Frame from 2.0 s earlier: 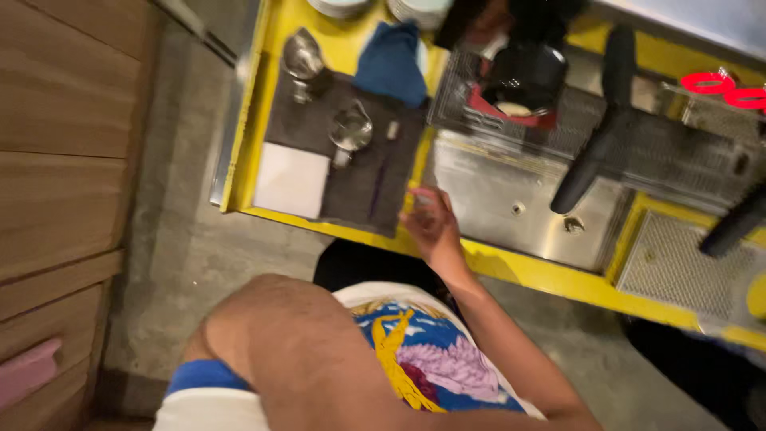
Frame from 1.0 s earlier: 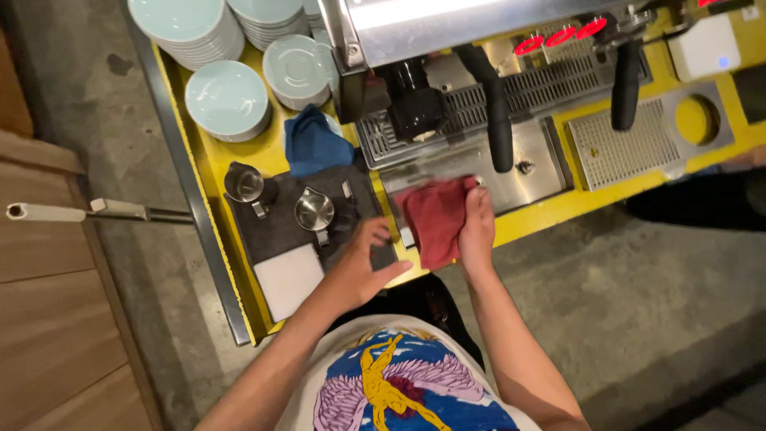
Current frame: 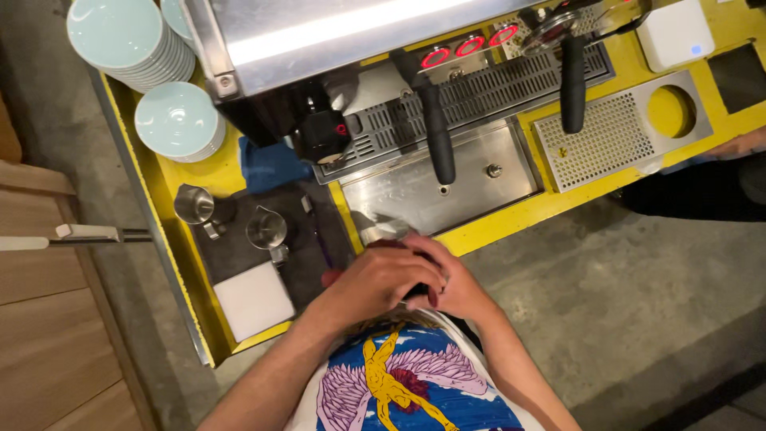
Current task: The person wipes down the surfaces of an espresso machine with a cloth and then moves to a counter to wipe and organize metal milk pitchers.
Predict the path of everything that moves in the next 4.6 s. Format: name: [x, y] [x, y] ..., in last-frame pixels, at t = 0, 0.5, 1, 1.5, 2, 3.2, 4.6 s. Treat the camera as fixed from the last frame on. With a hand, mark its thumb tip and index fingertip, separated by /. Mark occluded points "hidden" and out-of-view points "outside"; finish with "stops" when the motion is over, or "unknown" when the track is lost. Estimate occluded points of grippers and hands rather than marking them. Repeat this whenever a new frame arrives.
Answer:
red cleaning cloth: [385, 254] [393, 226] [379, 226] [406, 211] [380, 209] [393, 204] [456, 203]
left hand: [418, 296]/[431, 288] [339, 253]/[345, 246] [347, 287]/[357, 277] [349, 285]/[357, 278] [355, 284]/[361, 273] [359, 281]/[364, 271] [366, 282]/[371, 272]
right hand: [412, 302]/[422, 238] [454, 240]/[444, 221] [350, 252]/[351, 218] [382, 218]/[390, 193] [357, 233]/[351, 210] [359, 228]/[361, 198] [430, 222]/[440, 200]

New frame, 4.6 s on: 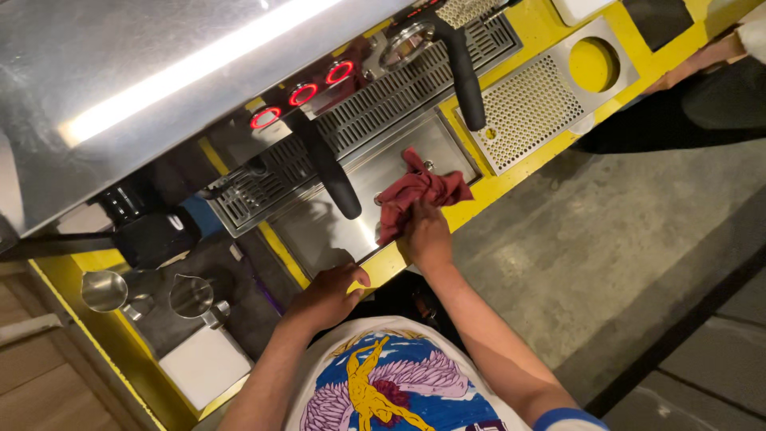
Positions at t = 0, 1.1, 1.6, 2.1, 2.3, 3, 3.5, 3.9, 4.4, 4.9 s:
red cleaning cloth: [416, 194] [454, 151] [445, 147] [389, 176] [380, 192] [373, 204] [400, 196] [368, 201] [341, 227] [328, 216]
left hand: [360, 294]/[363, 283] [336, 305]/[347, 292] [339, 298]/[351, 287] [360, 280]/[368, 266] [360, 283]/[369, 270] [347, 295]/[356, 279] [347, 290]/[356, 280] [346, 296]/[355, 284] [344, 297]/[353, 284] [340, 299]/[350, 288]
right hand: [410, 221]/[414, 198] [444, 160]/[456, 141] [434, 159]/[429, 152] [392, 201]/[376, 193] [397, 203]/[383, 199] [359, 211]/[362, 178] [389, 226]/[379, 198] [350, 219]/[354, 189] [356, 223]/[346, 204] [323, 242]/[326, 206]

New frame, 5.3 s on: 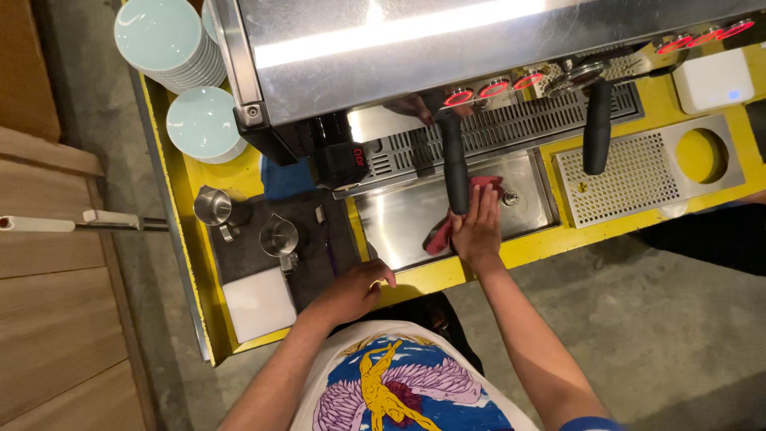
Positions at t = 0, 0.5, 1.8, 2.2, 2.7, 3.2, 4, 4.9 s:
red cleaning cloth: [467, 211] [374, 212] [416, 212] [382, 220] [442, 237] [511, 232] [503, 207] [480, 229]
left hand: [376, 292]/[390, 285] [379, 295]/[391, 288] [382, 293]/[394, 288] [389, 300]/[402, 295] [428, 279]/[423, 256] [498, 269]/[497, 243] [478, 254]/[493, 227] [454, 264]/[469, 233]
right hand: [448, 216]/[466, 190] [375, 243]/[372, 218] [410, 217]/[425, 189] [374, 237]/[390, 203] [414, 269]/[431, 240] [486, 251]/[511, 219] [497, 230]/[507, 204] [464, 257]/[469, 235]

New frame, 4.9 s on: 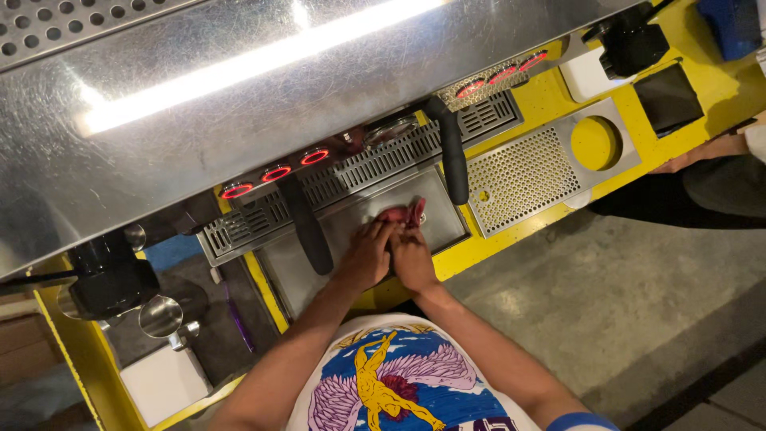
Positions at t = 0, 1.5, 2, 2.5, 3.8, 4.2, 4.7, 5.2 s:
red cleaning cloth: [402, 217] [433, 210] [351, 284] [362, 260] [379, 250] [392, 240] [410, 227] [332, 260]
left hand: [386, 254]/[392, 222] [366, 270]/[358, 245] [344, 272]/[339, 256] [344, 268]/[340, 254] [345, 287]/[334, 268] [322, 286]/[320, 274] [300, 289]/[300, 279] [306, 298]/[307, 286]
right hand: [397, 247]/[395, 226] [435, 218]/[434, 204] [360, 283]/[347, 276] [373, 277]/[362, 268] [349, 287]/[338, 257] [346, 258]/[355, 229] [369, 251]/[378, 214] [330, 312]/[313, 291]

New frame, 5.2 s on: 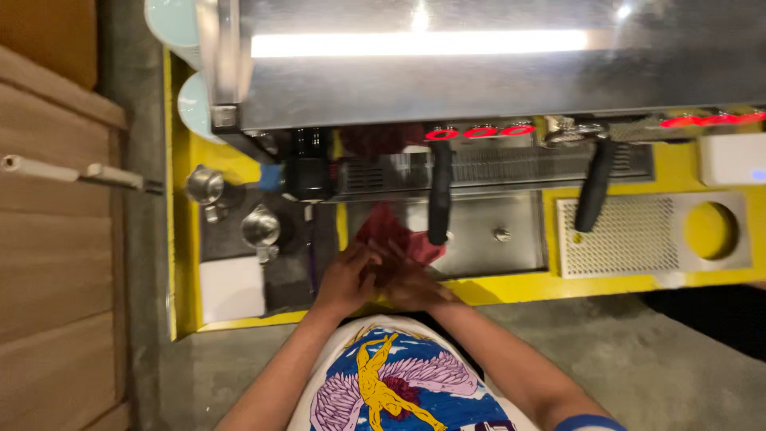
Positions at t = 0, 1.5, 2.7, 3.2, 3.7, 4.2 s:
red cleaning cloth: [393, 237] [512, 205] [364, 214] [474, 199] [379, 210] [481, 227]
left hand: [371, 273]/[377, 261] [377, 279]/[393, 270] [377, 277]/[388, 271] [354, 276]/[363, 269] [360, 268]/[366, 258] [486, 275]/[489, 245]
right hand: [376, 288]/[365, 262] [484, 207]/[510, 194] [353, 257]/[354, 229] [417, 218]/[422, 207] [366, 267]/[355, 251] [495, 251]/[499, 247]

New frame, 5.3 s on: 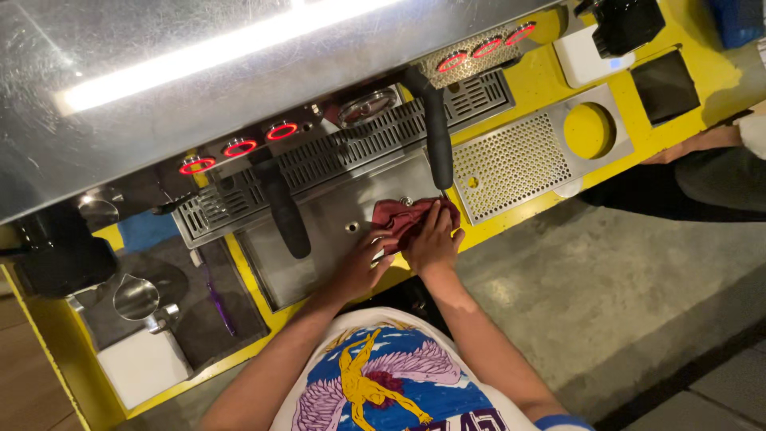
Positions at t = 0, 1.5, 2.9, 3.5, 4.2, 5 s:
red cleaning cloth: [410, 221] [311, 240] [430, 199] [398, 190] [334, 219] [432, 199]
left hand: [393, 260]/[396, 244] [313, 249]/[313, 248] [335, 253]/[335, 248] stops
right hand: [413, 235]/[440, 199] [328, 284]/[311, 274] [430, 204]/[436, 197] [405, 207]/[399, 192] [336, 246]/[337, 218] [427, 214]/[434, 191]

